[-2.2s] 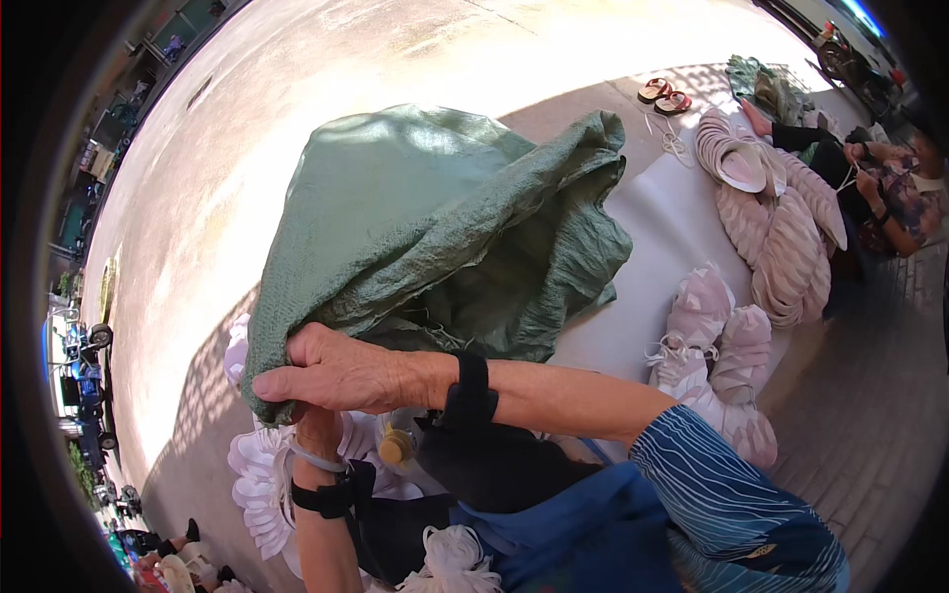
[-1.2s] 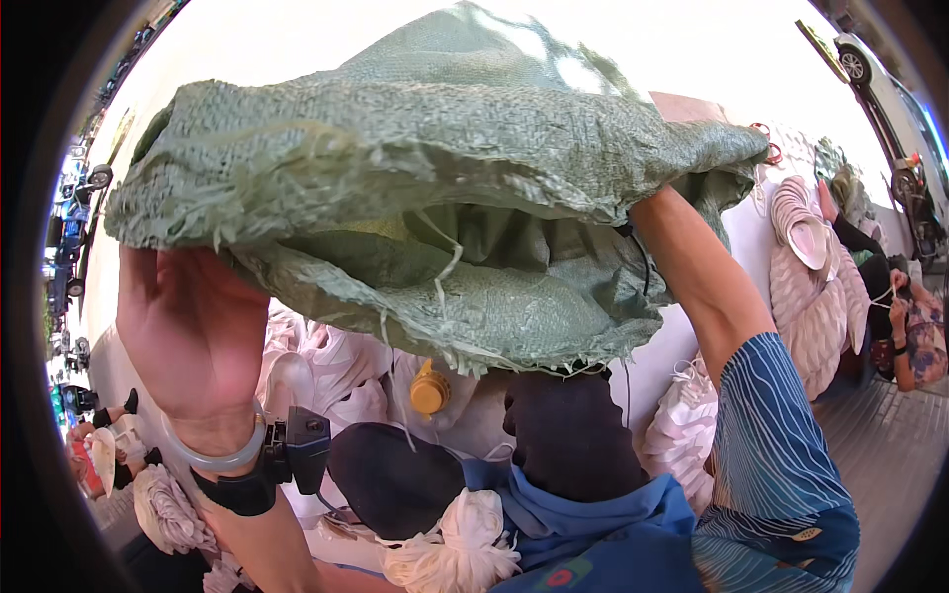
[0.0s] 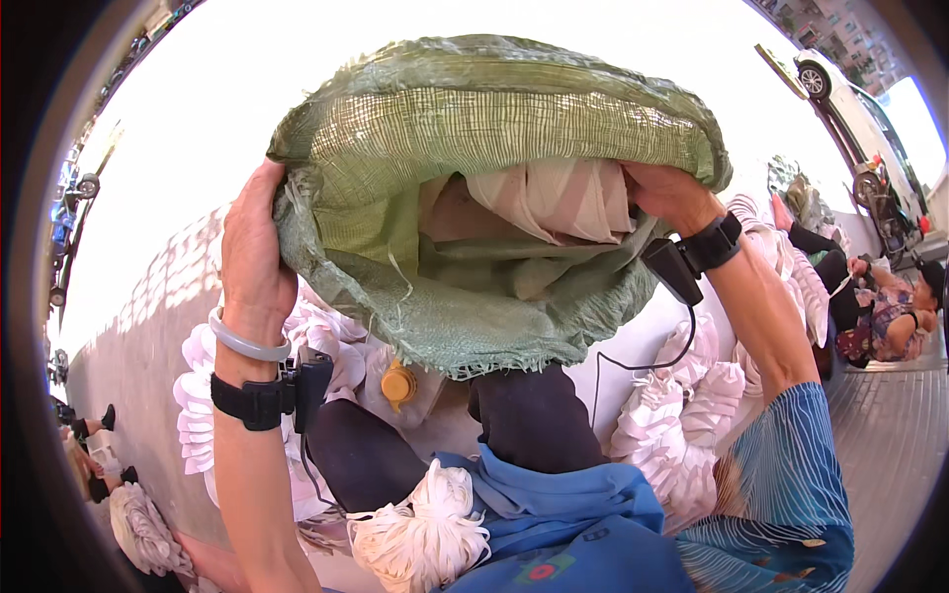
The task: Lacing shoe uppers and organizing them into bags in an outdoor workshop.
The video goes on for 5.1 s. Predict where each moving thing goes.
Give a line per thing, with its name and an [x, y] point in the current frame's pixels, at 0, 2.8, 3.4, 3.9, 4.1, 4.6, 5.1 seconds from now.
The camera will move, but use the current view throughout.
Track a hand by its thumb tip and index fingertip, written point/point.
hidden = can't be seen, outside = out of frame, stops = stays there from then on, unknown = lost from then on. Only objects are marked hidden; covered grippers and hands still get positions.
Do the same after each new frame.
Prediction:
green woven sack: [489, 200] [517, 228] [522, 222] [509, 237] [497, 221] [579, 200] [528, 205]
tied bundle of pink shoe uppers: [534, 205] [583, 367] [561, 351] [554, 369] [589, 367] [739, 392] [738, 411]
left hand: [267, 160]/[296, 145] [340, 230]/[362, 232] [370, 212]/[388, 230] [365, 217]/[381, 238] [347, 216]/[368, 219] [541, 196]/[519, 170] [334, 380]/[347, 352]
right hand: [588, 142]/[572, 141] [565, 302]/[540, 297] [594, 316]/[599, 283] [579, 332]/[574, 313] [630, 325]/[618, 315] [822, 438]/[826, 419] [832, 432]/[833, 418]

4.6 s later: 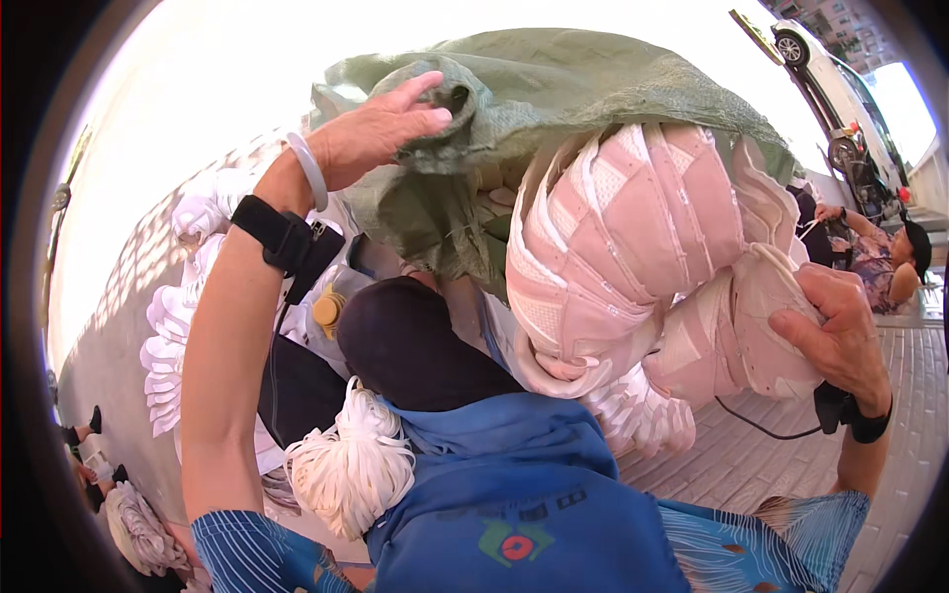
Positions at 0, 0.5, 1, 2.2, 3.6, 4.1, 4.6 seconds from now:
green woven sack: [512, 126] [435, 150] stops
tied bundle of pink shoe uppers: [667, 267] [671, 291] [522, 206] [172, 442] [228, 388] [206, 410] [202, 407]
left hand: [425, 84]/[421, 78] [247, 269]/[268, 254] [319, 452]/[315, 417] [171, 521]/[163, 499] [202, 458]/[190, 445] [211, 463]/[196, 453] [181, 463]/[192, 450]
right hand: [784, 319]/[787, 301] [796, 313]/[797, 302] [939, 220]/[907, 144] [151, 394]/[155, 366] [419, 213]/[419, 211] [230, 405]/[217, 366] [249, 431]/[227, 380]

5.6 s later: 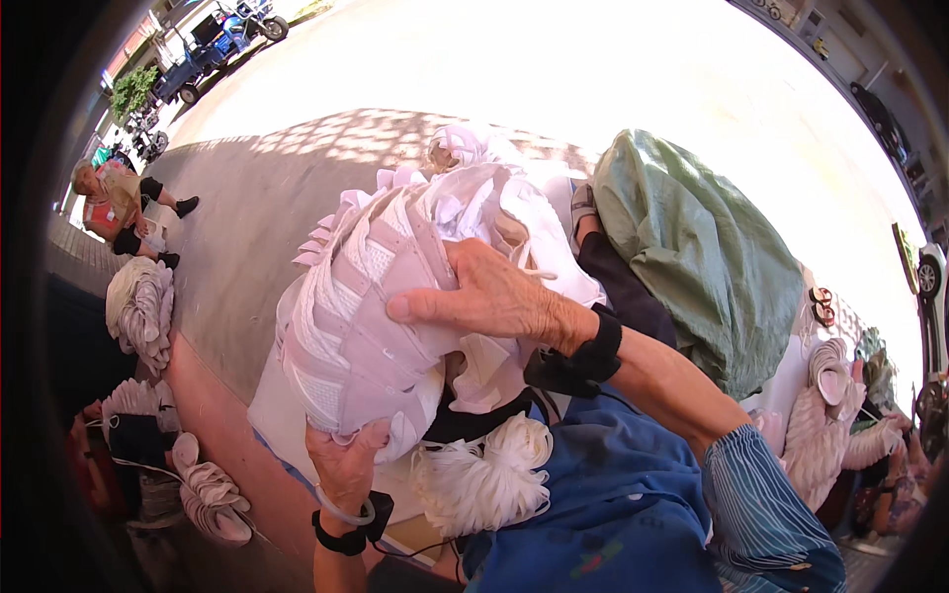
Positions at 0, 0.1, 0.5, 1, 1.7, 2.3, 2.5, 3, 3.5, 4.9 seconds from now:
tied bundle of pink shoe uppers: [408, 304] [387, 266] [378, 255] [396, 312] [420, 296] [419, 292] [409, 299] [412, 298] [410, 301] [409, 283]
crumpled white slips tied to a lace: hidden hidden hidden hidden [469, 269] [484, 301] [466, 328] [490, 305] [510, 332] [460, 336]
left hand: [384, 424]/[354, 382] [356, 376]/[324, 330] [370, 383]/[339, 347] [394, 454]/[385, 435] [394, 329]/[362, 279] [407, 338]/[355, 280] [391, 339]/[345, 284] [400, 342]/[349, 285] [395, 337]/[345, 283] [444, 350]/[454, 337]
right hand: [398, 316]/[397, 281] [376, 239]/[382, 228] [424, 287]/[421, 279] [432, 351]/[429, 348] [434, 368]/[448, 354] [454, 321]/[458, 302] [490, 340]/[480, 336] [472, 333]/[473, 327] [515, 339]/[521, 351] [466, 343]/[463, 328]

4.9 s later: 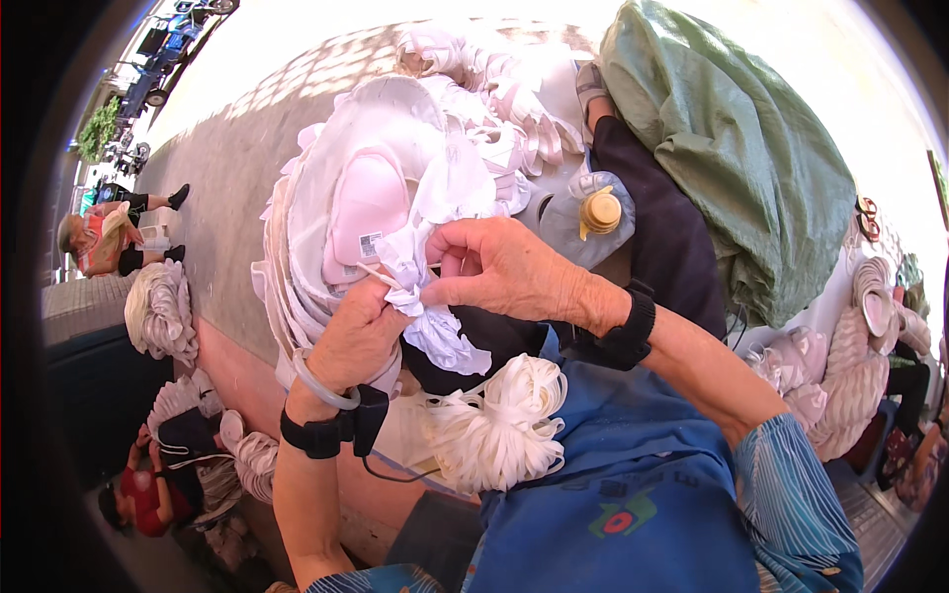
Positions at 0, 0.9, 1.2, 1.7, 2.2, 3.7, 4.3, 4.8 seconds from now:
crumpled white slips tied to a lace: [430, 282] [388, 289] [401, 275] [387, 262] [426, 274] [427, 304] [432, 304] [465, 288]
left hand: [415, 301]/[427, 281] [384, 297]/[404, 265] [371, 286]/[391, 255] [373, 271]/[393, 250] [383, 276]/[401, 262] [395, 280]/[412, 268] [404, 286]/[415, 259] [420, 350]/[411, 343]
right hand: [434, 294]/[433, 271] [440, 341]/[440, 322] [467, 293]/[452, 298] [422, 316]/[419, 267] [444, 277]/[436, 295] [423, 248]/[414, 252] [425, 252]/[421, 259] [493, 332]/[478, 322]

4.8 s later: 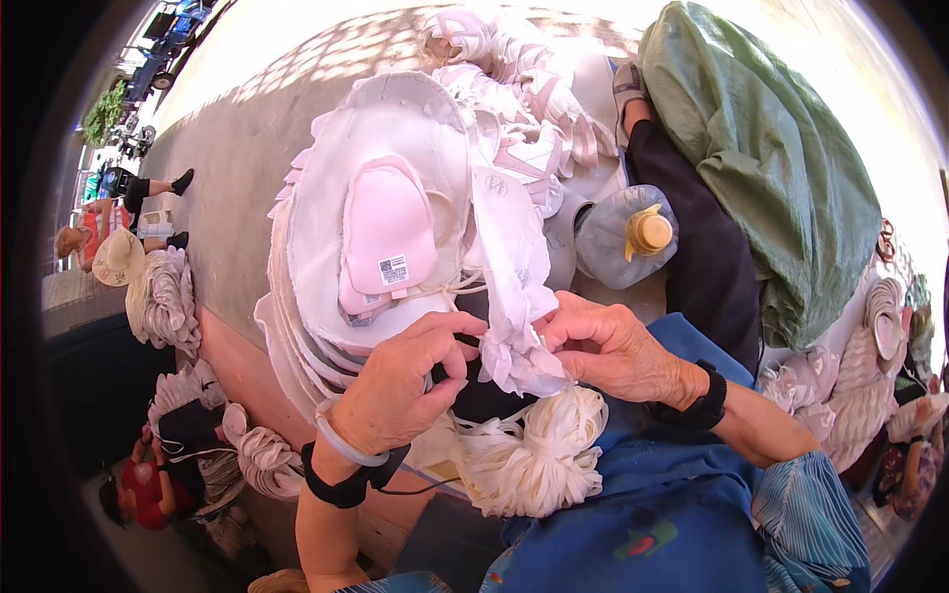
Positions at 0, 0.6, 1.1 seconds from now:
crumpled white slips tied to a lace: [516, 319] [533, 337] [879, 401]
left hand: [461, 383]/[453, 379] [450, 340]/[465, 302] [434, 320]/[427, 292]
right hand: [545, 369]/[530, 359] [565, 386]/[551, 392] [896, 364]/[878, 385]

